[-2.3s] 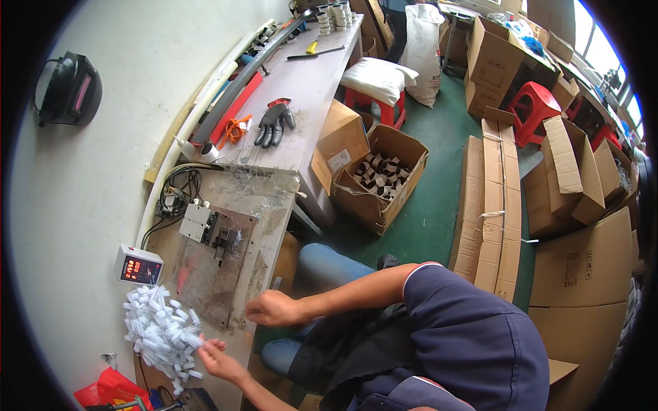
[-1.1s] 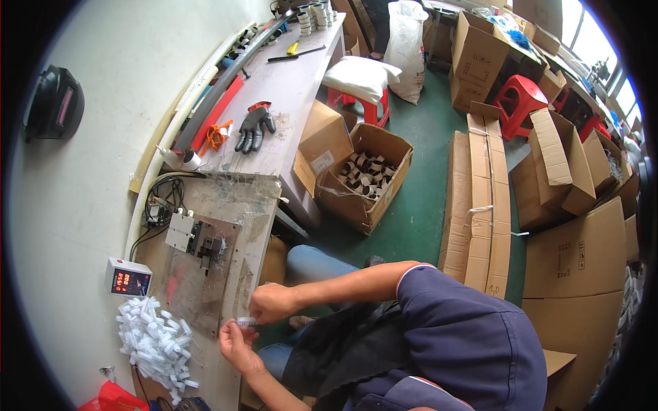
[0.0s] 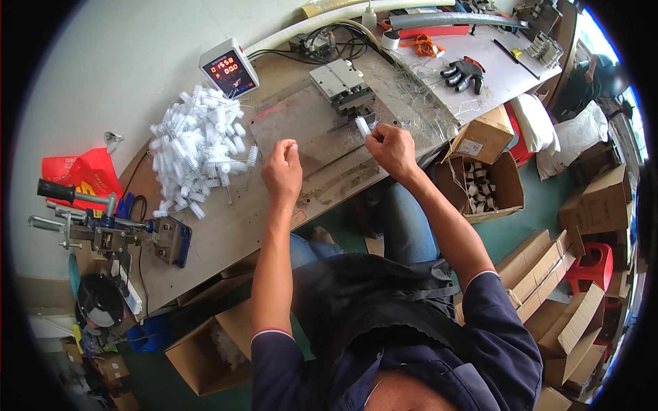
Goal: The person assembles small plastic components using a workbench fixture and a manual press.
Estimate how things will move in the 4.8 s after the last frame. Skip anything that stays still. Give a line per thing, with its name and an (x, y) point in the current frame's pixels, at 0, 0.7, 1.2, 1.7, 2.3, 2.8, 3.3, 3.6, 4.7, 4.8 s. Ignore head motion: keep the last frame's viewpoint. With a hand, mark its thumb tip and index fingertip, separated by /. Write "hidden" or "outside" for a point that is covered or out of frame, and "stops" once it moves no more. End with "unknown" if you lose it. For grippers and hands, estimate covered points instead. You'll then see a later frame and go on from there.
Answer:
small white bristle brush: (363, 126) (357, 119) (353, 116) (347, 120) (341, 128) (344, 142) (258, 157) (229, 175) (327, 156) (331, 155)
small white bristle brush: (252, 156) (252, 156) (252, 156) (252, 156) (252, 156) (252, 156) (252, 156) (252, 156) (344, 137) (345, 137)
left hand: (292, 145)/(290, 144) (293, 144)/(292, 143) (292, 145)/(289, 143) (328, 132)/(319, 131) (321, 141)/(322, 136) (346, 144)/(343, 135) (275, 150)/(269, 147) (235, 171)/(229, 169) (348, 152)/(345, 155) (352, 152)/(349, 154)
right hand: (370, 139)/(374, 142) (365, 130)/(368, 132) (363, 125)/(367, 129) (357, 127)/(364, 132) (353, 121)/(358, 126) (351, 125)/(350, 123) (359, 125)/(359, 124) (353, 131)/(353, 129) (351, 146)/(347, 150) (351, 148)/(348, 152)

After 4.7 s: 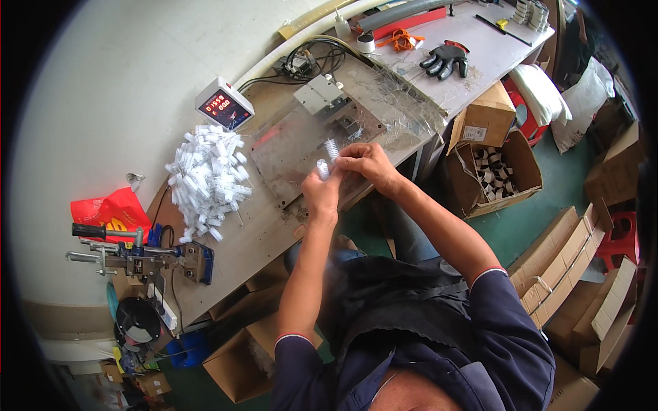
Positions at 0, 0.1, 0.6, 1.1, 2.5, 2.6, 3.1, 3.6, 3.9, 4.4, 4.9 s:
small white bristle brush: (322, 170) (325, 168) (332, 167) (285, 151) (298, 152) (303, 151) (325, 142) (319, 148) (300, 154) (327, 160) (336, 156)
small white bristle brush: (332, 150) (332, 150) (342, 141) (347, 135) (340, 128) (339, 128) (336, 130) (333, 132) (329, 128) (338, 144) (342, 141)
left hand: (340, 163)/(339, 166) (344, 162)/(342, 164) (345, 163)/(344, 162) (296, 146)/(296, 146) (300, 151)/(297, 144) (305, 150)/(301, 143) (322, 145)/(318, 139) (318, 150)/(315, 143) (305, 150)/(301, 145) (323, 157)/(324, 148) (330, 156)/(331, 146)
right hand: (340, 158)/(339, 161) (340, 159)/(340, 162) (346, 154)/(347, 156) (358, 145)/(362, 146) (350, 133)/(358, 137) (349, 133)/(358, 137) (350, 134)/(356, 138) (343, 137)/(350, 138) (345, 126)/(351, 131) (343, 131)/(343, 136) (354, 140)/(346, 133)

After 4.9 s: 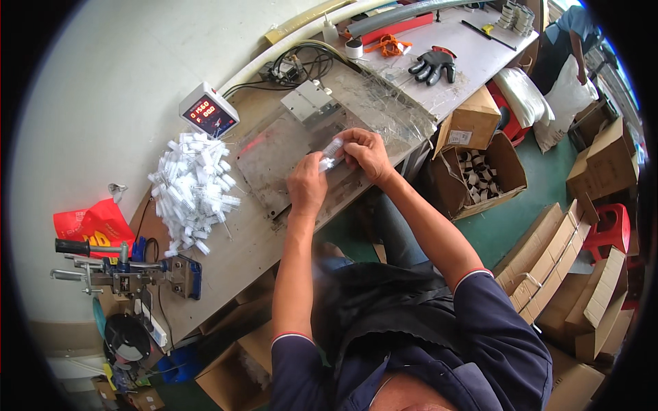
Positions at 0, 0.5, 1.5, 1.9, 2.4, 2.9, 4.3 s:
small white bristle brush: (326, 163) (330, 165) (186, 296) (175, 283) (172, 279) (174, 281) (172, 286)
small white bristle brush: (333, 148) (334, 149) (188, 285) (180, 277) (177, 272) (178, 276) (177, 281)
manual press lever with black grip: (73, 247) (73, 247) (73, 247) (73, 247) hidden hidden (179, 257)
left hand: (320, 163)/(321, 153) (321, 163)/(323, 152) (190, 288)/(190, 287) (179, 281)/(181, 279) (176, 277)/(180, 279) (177, 277)/(181, 277) (177, 282)/(177, 279)
right hand: (345, 146)/(336, 139) (340, 141)/(338, 145) (315, 144)/(317, 149) (193, 198)/(200, 196) (75, 241)/(75, 219) (69, 247)/(83, 245) (203, 277)/(197, 278)

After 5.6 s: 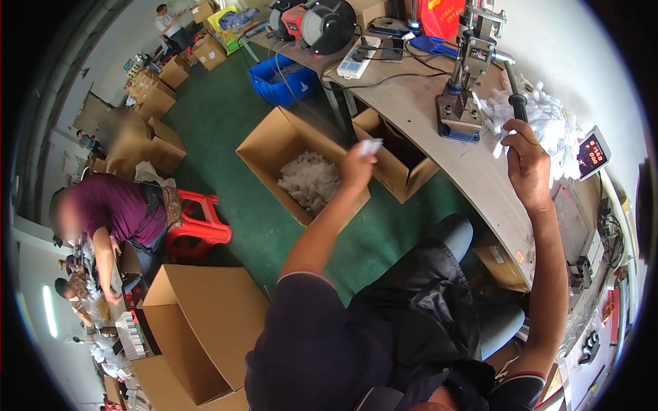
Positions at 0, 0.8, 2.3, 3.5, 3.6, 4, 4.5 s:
manual press lever with black grip: (519, 109) (521, 95) hidden hidden hidden hidden (528, 6)
left hand: (376, 152)/(376, 147) (336, 204)/(331, 198) (457, 267)/(462, 268) (464, 279)/(468, 279) (464, 279)/(468, 279) (467, 286)/(472, 285) (467, 286)/(472, 285)
right hand: (519, 151)/(512, 147) (531, 135)/(523, 126) (438, 286)/(441, 281) (436, 287)/(440, 282) (436, 287)/(440, 282) (437, 296)/(442, 292) (445, 299)/(449, 296)

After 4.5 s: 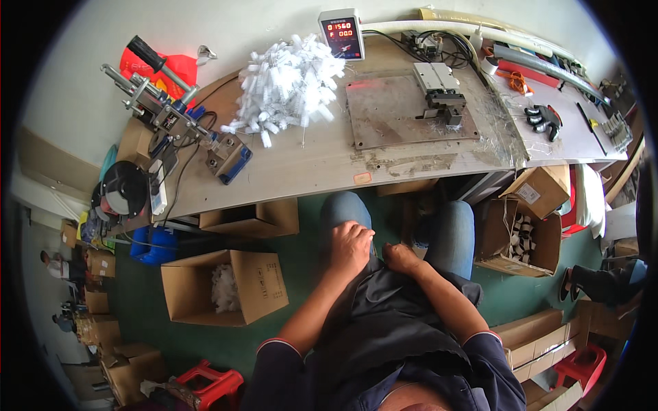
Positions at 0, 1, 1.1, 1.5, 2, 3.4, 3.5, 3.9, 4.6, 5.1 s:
small white bristle brush: hidden hidden hidden hidden hidden (343, 118) (342, 118) (369, 156) (390, 197) (373, 227)
left hand: (371, 238)/(373, 233) (304, 136)/(298, 134) (304, 135)/(299, 136) (285, 136)/(284, 139) (313, 137)/(310, 132) (332, 142)/(327, 133) (331, 141)/(326, 132) (357, 175)/(357, 174) (389, 221)/(390, 227) (362, 208)/(367, 212)
right hand: (386, 256)/(387, 250) (385, 258)/(385, 254) (386, 258)/(386, 254) (383, 259)/(385, 255) (382, 252)/(382, 249) (395, 251)/(396, 248) (394, 249)/(393, 246) (404, 204)/(400, 205) (396, 206)/(391, 210) (380, 232)/(383, 235)

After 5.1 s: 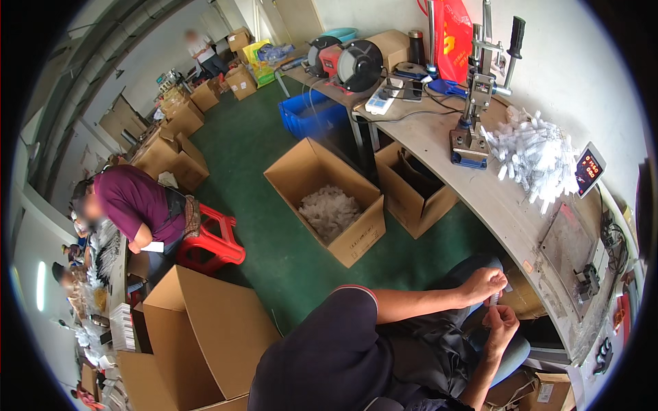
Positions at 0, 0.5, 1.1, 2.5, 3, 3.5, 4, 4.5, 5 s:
small white bristle brush: (495, 299) (499, 295) (479, 292) (515, 332) (573, 299) (579, 289) (580, 286) stops
left hand: (506, 281)/(502, 287) (500, 281)/(499, 287) (484, 277)/(481, 280) (527, 317)/(522, 321) (571, 244)/(567, 247) (572, 249)/(569, 250) (571, 250)/(568, 250) (572, 252)/(569, 250) (575, 272)/(575, 268)
right hand: (495, 306)/(492, 309) (499, 305)/(496, 312) (481, 303)/(482, 304) (512, 341)/(508, 341) (566, 312)/(563, 314) (574, 298)/(572, 301) unknown

